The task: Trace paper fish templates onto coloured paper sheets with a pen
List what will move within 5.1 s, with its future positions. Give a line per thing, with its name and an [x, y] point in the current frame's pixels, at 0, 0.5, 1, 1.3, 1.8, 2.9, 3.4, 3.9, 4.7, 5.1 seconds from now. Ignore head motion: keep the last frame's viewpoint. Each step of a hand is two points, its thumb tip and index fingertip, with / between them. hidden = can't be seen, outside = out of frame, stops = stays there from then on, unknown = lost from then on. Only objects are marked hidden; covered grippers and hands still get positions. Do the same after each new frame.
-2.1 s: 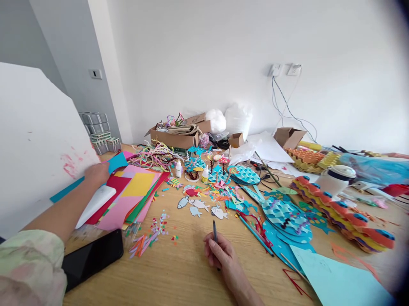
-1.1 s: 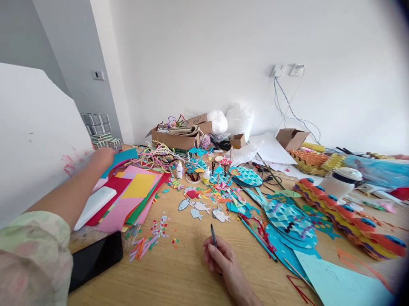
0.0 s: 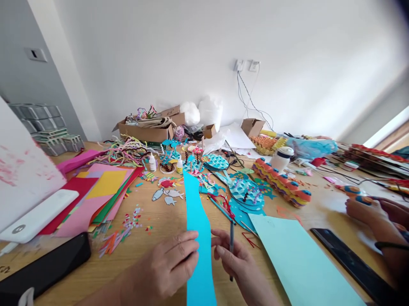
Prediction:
dark grey pen: [231, 245] [217, 232] [219, 224] [224, 217] [211, 207] [230, 228] [234, 228] [231, 228] [226, 228] [225, 228]
blue paper offcut with a curved edge: [199, 234] [193, 235] [196, 221] [198, 213] [194, 216] [208, 243] [214, 241] [211, 239] [206, 240] [205, 240]
slender white paper fish template: [173, 193] [173, 193] [173, 193] [173, 193] [173, 193] [173, 193] [173, 193] [175, 192] [172, 187] [172, 184]
left hand: [190, 264]/[203, 259] [183, 254]/[192, 251] [189, 242]/[193, 241] [195, 244]/[182, 255] [183, 228]/[195, 226] [194, 276]/[202, 249] [170, 207]/[176, 202] [175, 192]/[174, 188] [173, 189]/[171, 188] [168, 186]/[171, 182]
right hand: [216, 246]/[211, 232] [203, 231]/[207, 226] [205, 221]/[212, 226] [207, 215]/[215, 221] [201, 205]/[207, 210] [217, 231]/[224, 237] [221, 231]/[227, 234] [217, 233]/[224, 237] [213, 229]/[218, 232] [213, 230]/[218, 233]

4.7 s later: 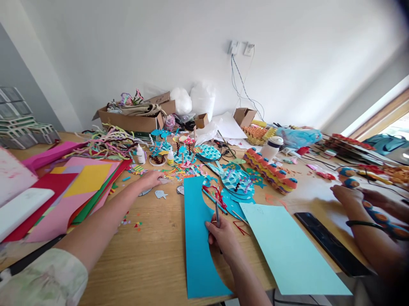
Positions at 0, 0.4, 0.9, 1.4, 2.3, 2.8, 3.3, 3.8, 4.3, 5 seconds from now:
dark grey pen: [218, 219] [217, 219] [217, 220] [217, 219] [212, 215] [209, 215] [206, 247] [201, 264] [195, 270] [187, 262]
blue paper offcut with a curved edge: [198, 233] [197, 233] [197, 235] [198, 235] [194, 232] [188, 231] stops
slender white paper fish template: [163, 180] [162, 177] [161, 180] [159, 179] [165, 178] [193, 257] [197, 264] [192, 271] [191, 271] [173, 261]
left hand: [164, 182]/[162, 180] [158, 180]/[161, 174] [162, 180]/[160, 178] [161, 177]/[158, 176] [166, 177]/[169, 176] [185, 249]/[187, 246] [183, 249]/[187, 247] [182, 273]/[195, 274] [181, 276]/[192, 276] [171, 242]/[175, 236]
right hand: [205, 221]/[210, 224] [205, 222]/[210, 224] [204, 222]/[209, 226] [204, 223]/[209, 226] [201, 220]/[205, 222] [204, 223]/[203, 225] [206, 264]/[208, 269] [199, 276]/[198, 283] [200, 290]/[199, 291] [186, 274]/[185, 273]

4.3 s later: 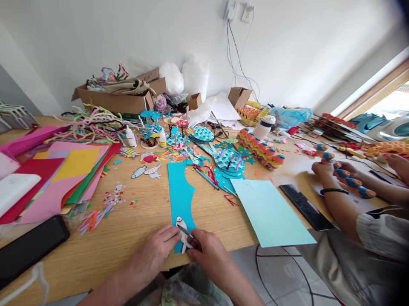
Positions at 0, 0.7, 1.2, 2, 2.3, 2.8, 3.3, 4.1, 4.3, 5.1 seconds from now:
dark grey pen: [189, 235] [181, 230] [198, 201] [201, 187] [200, 187] [213, 194] [226, 197] [222, 197] [221, 195] [226, 197]
blue paper offcut with a curved edge: [181, 202] [181, 202] [181, 202] [182, 207] [183, 207] [192, 203] [204, 205] [201, 206] [203, 206] [205, 205]
slender white paper fish template: [183, 234] [167, 226] [144, 189] [141, 187] stops
wide white paper fish template: [173, 168] [173, 168] [173, 168] [173, 168] [173, 168] [173, 168] [179, 170] [182, 170] hidden hidden
left hand: [176, 241]/[186, 240] [165, 214]/[169, 210] [140, 185]/[148, 180] [168, 195]/[167, 186] [167, 193]/[167, 183] [187, 200]/[196, 187] [178, 176]/[181, 168] [183, 170]/[182, 166] [182, 170]/[182, 166] unknown
right hand: [194, 250]/[192, 250] [181, 239]/[179, 238] [199, 212]/[194, 209] [194, 194]/[193, 189] [193, 194]/[192, 189] [201, 187]/[204, 186] [215, 191]/[219, 189] [211, 191]/[214, 190] [210, 190]/[214, 189] [216, 190]/[219, 189]

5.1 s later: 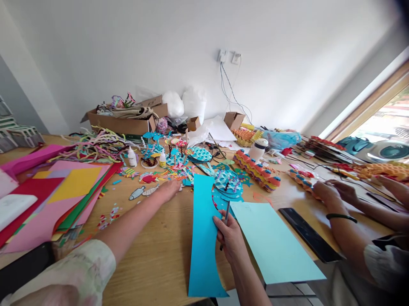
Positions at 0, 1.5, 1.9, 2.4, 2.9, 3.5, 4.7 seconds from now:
dark grey pen: [225, 223] [219, 220] [200, 207] [199, 218] [198, 254] [187, 268] [197, 260]
blue paper offcut with a curved edge: [204, 233] [198, 235] [184, 237] [175, 221] stops
wide white paper fish template: hidden [167, 197] [165, 202] [180, 231] [179, 273] [178, 283] [180, 259]
right hand: [215, 214]/[218, 213] [208, 214]/[211, 213] [193, 213]/[195, 209] [191, 224]/[190, 222] [189, 267]/[187, 262] [188, 279]/[186, 283] [201, 267]/[196, 267]

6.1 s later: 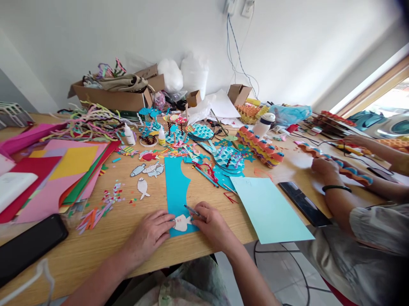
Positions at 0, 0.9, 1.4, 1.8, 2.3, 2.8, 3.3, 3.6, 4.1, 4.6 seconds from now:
dark grey pen: [194, 212] [194, 217] [194, 216] [193, 215] [191, 217] [195, 214] [200, 206] stops
wide white paper fish template: [181, 223] [182, 225] [180, 226] [180, 225] [181, 227] [178, 222] [154, 181] stops
left hand: [168, 230]/[178, 224] [171, 231]/[178, 228] [164, 224]/[176, 225] [164, 224]/[176, 228] [177, 236]/[182, 222] [173, 223]/[181, 216] [151, 183]/[156, 178] [148, 168]/[151, 166] [166, 170]/[164, 166] [162, 164]/[161, 162]
right hand: [195, 221]/[190, 221] [197, 224]/[193, 225] [197, 224]/[193, 225] [198, 224]/[193, 225] [197, 226]/[193, 224] [195, 226]/[192, 219] [194, 212]/[195, 216] stops

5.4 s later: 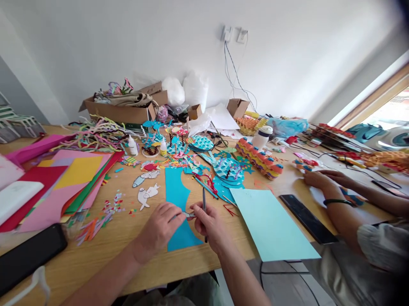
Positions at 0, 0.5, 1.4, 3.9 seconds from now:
dark grey pen: [204, 211] [192, 219] [187, 222] [307, 288]
small black-outlined paper fish template: [183, 215] [179, 238] stops
left hand: [183, 219]/[187, 217] [157, 235]/[170, 237] [170, 240]/[180, 241] [170, 247]/[183, 243]
right hand: [193, 206]/[194, 210] [188, 233]/[187, 234] [190, 234]/[185, 236] [207, 263]/[192, 258]

